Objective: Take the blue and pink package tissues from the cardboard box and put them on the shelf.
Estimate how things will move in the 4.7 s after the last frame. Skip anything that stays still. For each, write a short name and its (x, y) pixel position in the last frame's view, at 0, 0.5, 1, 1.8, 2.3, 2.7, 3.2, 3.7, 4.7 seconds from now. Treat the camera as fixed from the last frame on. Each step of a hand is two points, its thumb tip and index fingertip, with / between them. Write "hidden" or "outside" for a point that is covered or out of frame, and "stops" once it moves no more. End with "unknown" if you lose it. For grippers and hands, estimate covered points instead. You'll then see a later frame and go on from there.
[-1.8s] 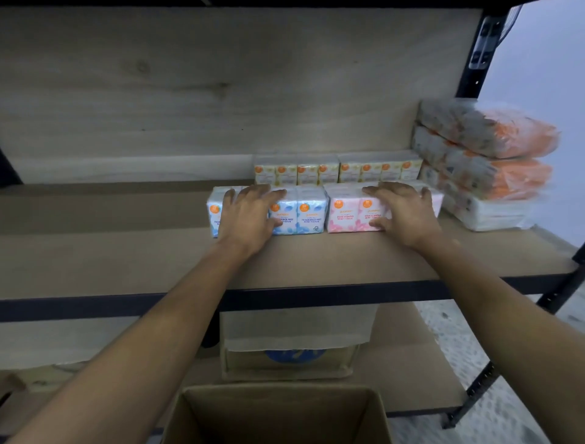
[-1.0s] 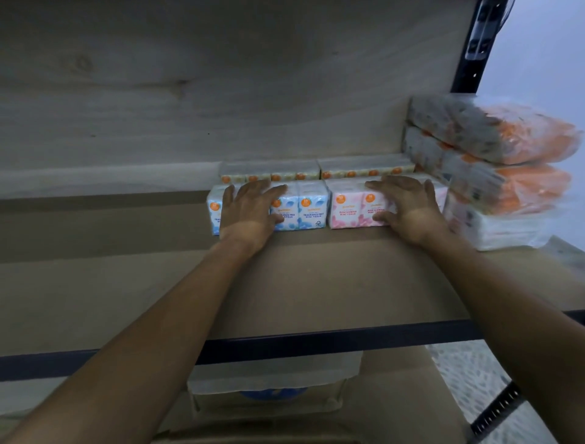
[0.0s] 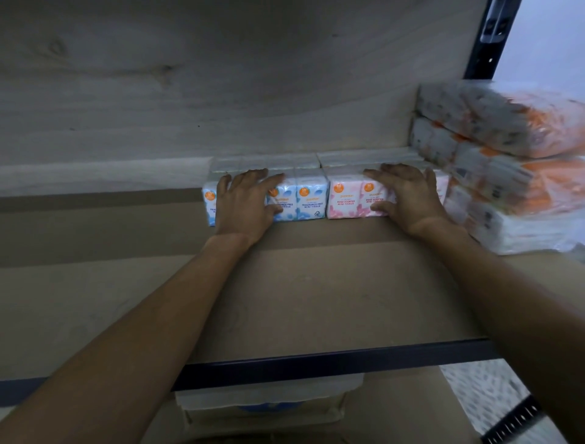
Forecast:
left hand: (279, 205)/(278, 170) (281, 206)/(279, 171) (276, 203)/(274, 168) (208, 373)/(215, 314) outside outside outside outside outside
right hand: (374, 205)/(369, 167) (374, 205)/(370, 166) (372, 204)/(371, 167) (282, 371)/(280, 330) outside outside outside outside outside

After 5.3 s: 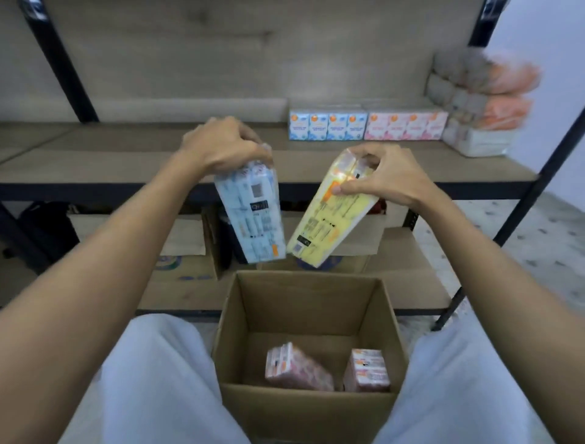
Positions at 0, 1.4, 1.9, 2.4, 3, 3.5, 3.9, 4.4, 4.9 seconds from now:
blue tissue pack: (251, 209) (275, 141) (274, 142) (276, 138) (275, 144) (276, 142) (277, 138) (275, 131) (275, 141)
yellow tissue pack: (335, 209) (377, 150) (377, 147) (378, 144) (377, 152) (377, 151) (374, 145) (375, 140) (376, 148)
left hand: (276, 156)/(264, 158) (229, 125)/(239, 132) (242, 117)/(248, 118) (260, 136)/(253, 116) (259, 164)/(251, 134) (282, 147)/(279, 124) (284, 149)/(276, 117) (285, 159)/(269, 118) (282, 163)/(269, 129)
right hand: (335, 188)/(345, 154) (415, 135)/(412, 119) (398, 124)/(401, 123) (398, 141)/(402, 120) (391, 167)/(408, 136) (375, 148)/(375, 123) (371, 148)/(380, 119) (365, 160)/(389, 125) (369, 165)/(390, 135)

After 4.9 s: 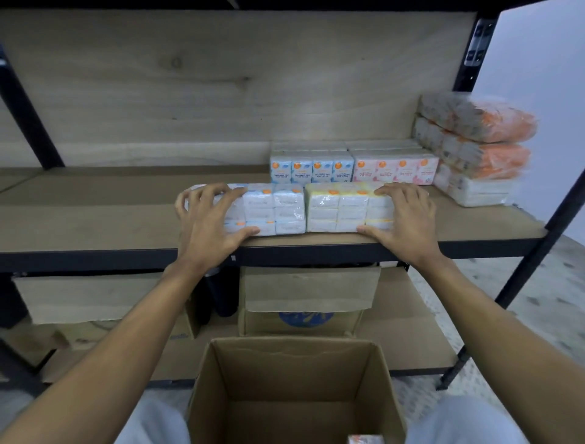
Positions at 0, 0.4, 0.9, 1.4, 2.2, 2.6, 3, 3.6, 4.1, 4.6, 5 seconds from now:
blue tissue pack: (245, 210) (246, 211) (246, 210) (244, 196) (243, 212) (243, 209) (258, 168) (273, 174) (274, 175) (258, 185) (240, 208)
yellow tissue pack: (365, 208) (366, 209) (364, 206) (360, 200) (363, 206) (364, 204) (377, 168) (373, 174) (369, 170) (370, 181) (366, 197)
left hand: (258, 227)/(242, 189) (252, 209)/(248, 181) (257, 201)/(250, 178) (264, 211)/(243, 176) (290, 216)/(284, 172) (293, 214)/(294, 173) (285, 138)/(262, 97) (277, 143)/(255, 107) (291, 155)/(293, 99) (234, 165)/(214, 139) (213, 204)/(195, 185)
right hand: (357, 226)/(379, 192) (362, 198)/(371, 170) (360, 204)/(363, 175) (351, 221)/(367, 176) (382, 214)/(396, 179) (384, 207)/(409, 169) (387, 153)/(416, 110) (357, 159)/(404, 105) (358, 181)/(393, 131) (360, 190)/(355, 149) (361, 209)/(349, 172)

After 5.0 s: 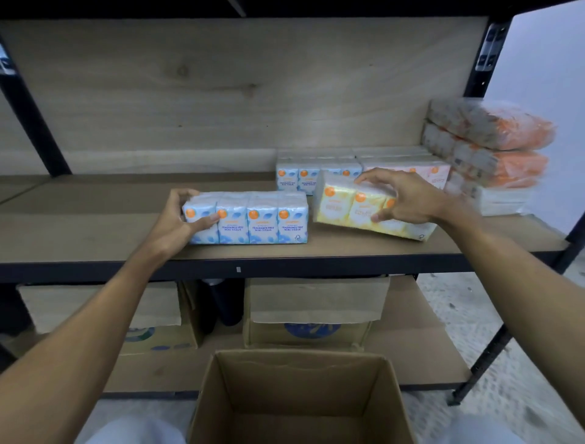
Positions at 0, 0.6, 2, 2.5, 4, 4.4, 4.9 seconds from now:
blue tissue pack: (246, 218) (250, 219) (314, 208) (323, 200) (324, 189) stops
yellow tissue pack: (376, 207) (377, 215) (430, 209) (428, 200) (420, 191) stops
left hand: (218, 215)/(199, 194) (255, 234)/(252, 191) (327, 219)/(327, 186) (334, 211)/(335, 180) (335, 199)/(335, 170) (331, 198)/(333, 166) (319, 251)/(322, 227)
right hand: (371, 220)/(358, 181) (348, 230)/(349, 189) (412, 218)/(411, 183) (410, 209)/(409, 176) (399, 195)/(401, 167) (403, 197)/(401, 167) (361, 261)/(359, 244)

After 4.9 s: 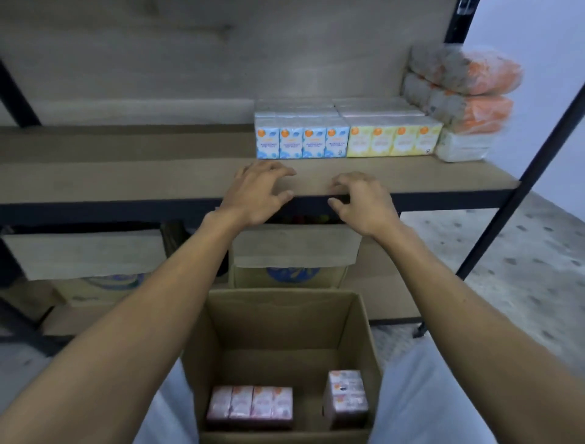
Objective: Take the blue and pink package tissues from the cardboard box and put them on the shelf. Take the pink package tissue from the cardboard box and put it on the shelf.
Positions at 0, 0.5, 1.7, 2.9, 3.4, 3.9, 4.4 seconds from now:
pink tissue pack: (250, 406) (250, 406) (250, 404) (236, 323) (200, 265) (198, 158) (224, 153)
pink tissue pack: (346, 397) (346, 397) (336, 396) (345, 320) (367, 247) (354, 167) (342, 154)
left hand: (292, 189)/(295, 168) (278, 313)/(282, 293) (259, 412)/(260, 386) (249, 322)/(251, 298) (220, 255)/(222, 222) (226, 160)/(224, 127) (240, 164)/(239, 135)
right hand: (331, 199)/(330, 184) (311, 320)/(308, 307) (326, 402)/(329, 385) (339, 323)/(338, 297) (381, 241)/(376, 214) (375, 171)/(377, 139) (360, 169)/(361, 143)

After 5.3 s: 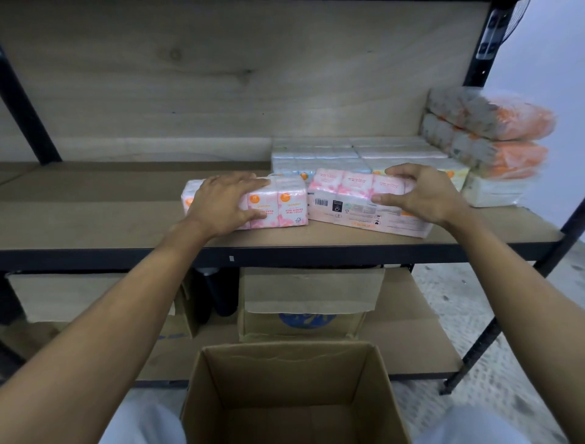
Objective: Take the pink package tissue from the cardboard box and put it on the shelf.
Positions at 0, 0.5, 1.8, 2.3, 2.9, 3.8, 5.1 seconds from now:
pink tissue pack: (370, 203) (368, 210) (372, 201) (372, 212) (372, 193) (372, 209) (408, 168)
right hand: (371, 198)/(385, 172) (367, 233)/(383, 194) (348, 215)/(365, 178) (354, 215)/(360, 175) (352, 215)/(369, 170) (389, 205)/(414, 170) (420, 154)/(432, 99)

